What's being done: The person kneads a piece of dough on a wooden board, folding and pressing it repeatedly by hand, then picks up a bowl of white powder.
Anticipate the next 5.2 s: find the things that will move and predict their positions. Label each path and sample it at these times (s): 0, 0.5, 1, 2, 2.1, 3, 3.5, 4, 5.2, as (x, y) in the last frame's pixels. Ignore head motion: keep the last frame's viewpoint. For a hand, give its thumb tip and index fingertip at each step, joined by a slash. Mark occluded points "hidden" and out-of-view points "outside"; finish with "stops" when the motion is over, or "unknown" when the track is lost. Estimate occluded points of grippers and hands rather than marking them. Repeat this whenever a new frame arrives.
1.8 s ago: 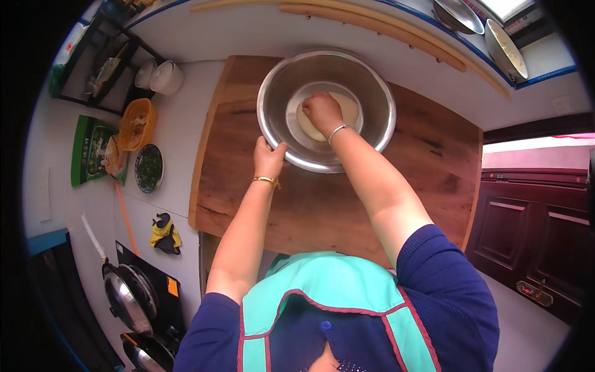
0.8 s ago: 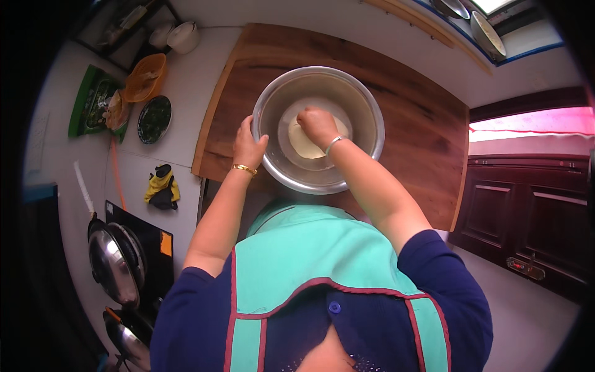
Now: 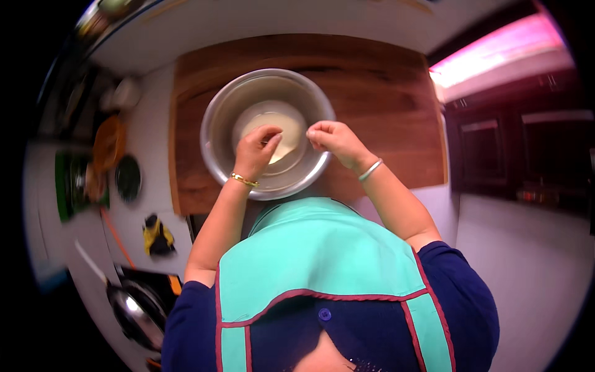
white dough: (273, 136) (273, 136) (266, 141) (349, 95) (357, 89) (349, 106) stops
large steel basin: (268, 134) (268, 134) (268, 134) (268, 134) (268, 134) (264, 291) outside outside outside
left hand: (275, 137)/(274, 131) (281, 140)/(283, 135) (243, 170)/(238, 155) (327, 108)/(325, 77) (332, 104)/(340, 79) (319, 280)/(311, 270) outside outside outside
right hand: (311, 136)/(309, 140) (405, 189)/(401, 186) (267, 137)/(266, 117) (356, 116)/(367, 84) (368, 109)/(379, 86) (303, 251)/(304, 252) (277, 371)/(273, 368) outside outside

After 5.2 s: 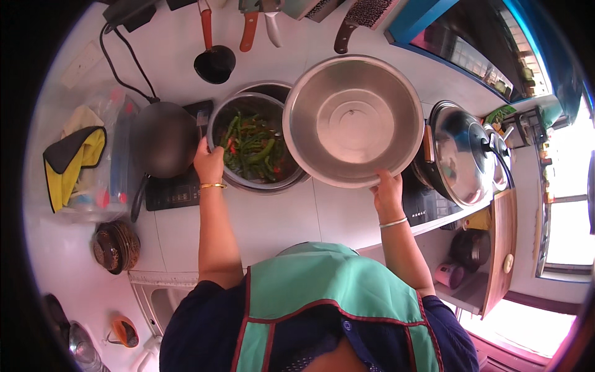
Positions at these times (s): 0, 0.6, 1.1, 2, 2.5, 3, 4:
white dough: (509, 263) (509, 263) (509, 263) (509, 263) (509, 263) (509, 263) (495, 264)
large steel basin: (353, 122) (295, 126) (270, 136) (270, 136) hidden hidden hidden
steel bowl of green peppers: (257, 141) (251, 141) (267, 140) (484, 296) hidden hidden hidden
left hand: (219, 147)/(214, 138) (184, 160)/(184, 158) (229, 154)/(224, 143) (520, 266)/(524, 272) (521, 298)/(522, 299) (522, 262)/(523, 260) (504, 255)/(505, 253)
right hand: (377, 168)/(382, 158) (313, 156)/(314, 149) (310, 179)/(309, 171) (484, 290)/(482, 268) (504, 293)/(507, 280) (508, 272)/(508, 267) (501, 257)/(500, 257)

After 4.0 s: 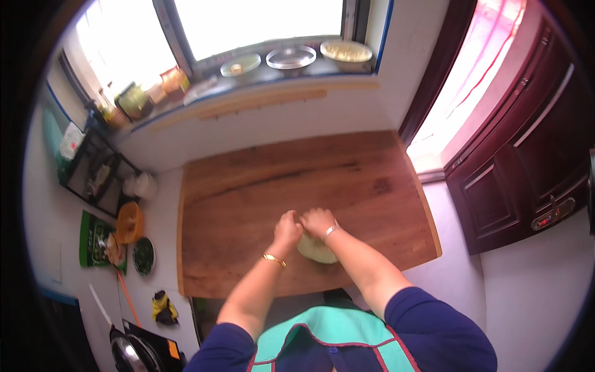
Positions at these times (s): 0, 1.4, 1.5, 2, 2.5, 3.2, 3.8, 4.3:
white dough: (317, 244) (319, 235) (321, 242) (315, 238) (312, 229) (317, 240) (312, 229) (317, 236)
left hand: (298, 221)/(297, 212) (317, 206)/(318, 202) (322, 216)/(323, 211) (326, 245)/(328, 231) (311, 205)/(312, 199) (322, 247)/(316, 235) (308, 198)/(308, 200) (309, 238)/(308, 233)
right hand: (305, 221)/(306, 219) (307, 215)/(304, 214) (309, 223)/(306, 221) (311, 242)/(308, 231) (303, 221)/(303, 219) (323, 250)/(320, 239) (310, 200)/(312, 201) (311, 238)/(313, 233)

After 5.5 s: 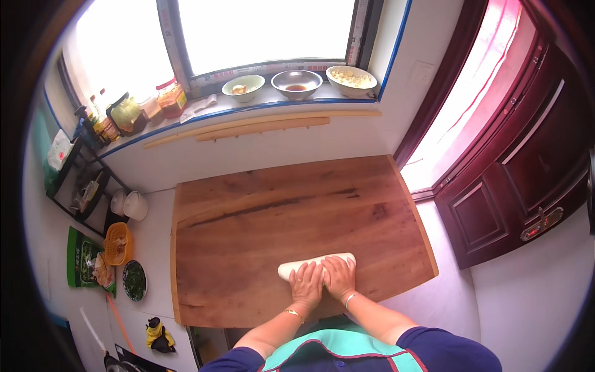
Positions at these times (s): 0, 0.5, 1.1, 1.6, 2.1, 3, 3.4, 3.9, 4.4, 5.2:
white dough: (317, 267) (313, 247) (317, 247) (312, 245) (309, 239) (314, 233) (322, 250) (308, 279) (307, 271) (301, 267)
left hand: (322, 279)/(320, 266) (312, 237)/(311, 235) (305, 243)/(303, 242) (301, 238)/(301, 237) (298, 217)/(296, 220) (314, 214)/(313, 215) (328, 250)/(310, 243) (299, 275)/(288, 267) (293, 242)/(293, 236) (294, 216)/(296, 221)
right hand: (325, 271)/(325, 263) (317, 231)/(318, 235) (310, 242)/(312, 240) (307, 236)/(306, 235) (300, 213)/(304, 220) (322, 209)/(323, 213) (321, 206)/(323, 210) (294, 261)/(295, 255) (290, 257)/(290, 247) (290, 235)/(294, 234)

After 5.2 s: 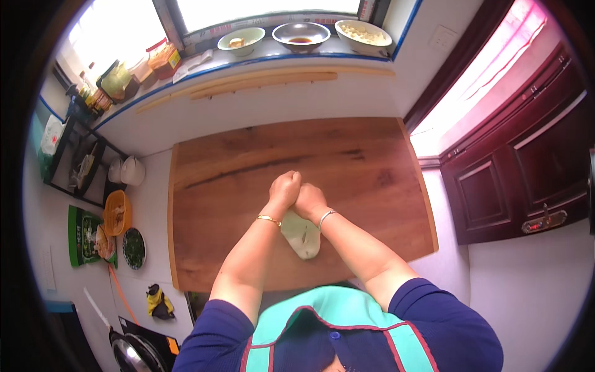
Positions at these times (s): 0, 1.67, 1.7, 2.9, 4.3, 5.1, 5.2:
white dough: (300, 230) (312, 230) (306, 231) (294, 222) (302, 227) (300, 212) (299, 218)
left hand: (296, 175)/(297, 180) (285, 220)/(287, 219) (276, 222)/(279, 219) (312, 213)/(310, 201) (313, 235)/(308, 219) (291, 185)/(291, 188) (294, 199)/(294, 197)
right hand: (291, 195)/(294, 195) (292, 231)/(293, 224) (288, 237)/(288, 227) (292, 215)/(294, 209) (308, 232)/(306, 221) (295, 182)/(297, 188) (298, 201)/(299, 200)

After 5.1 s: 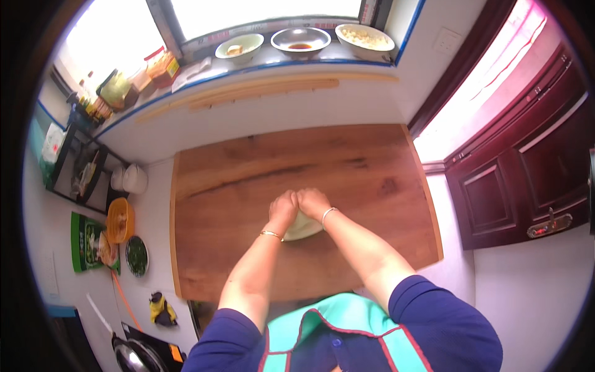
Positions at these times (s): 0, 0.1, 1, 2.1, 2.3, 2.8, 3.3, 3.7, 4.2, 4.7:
white dough: (303, 223) (301, 229) (298, 210) (299, 207) (303, 210) (315, 227) (302, 239) (299, 226) (293, 224) (296, 238)
left hand: (293, 195)/(293, 199) (297, 211)/(296, 208) (292, 183)/(294, 181) (284, 183)/(287, 184) (294, 180)/(292, 180) (320, 237)/(297, 219) (293, 249)/(292, 238) (292, 212)/(285, 197) (284, 182)/(282, 176) (314, 257)/(314, 240)
right hand: (298, 193)/(300, 198) (301, 213)/(301, 211) (302, 177)/(301, 180) (303, 175)/(303, 181) (304, 190)/(308, 195) (295, 198)/(303, 205) (283, 248)/(281, 238) (278, 217)/(277, 209) (279, 195)/(280, 192) (293, 246)/(293, 238)

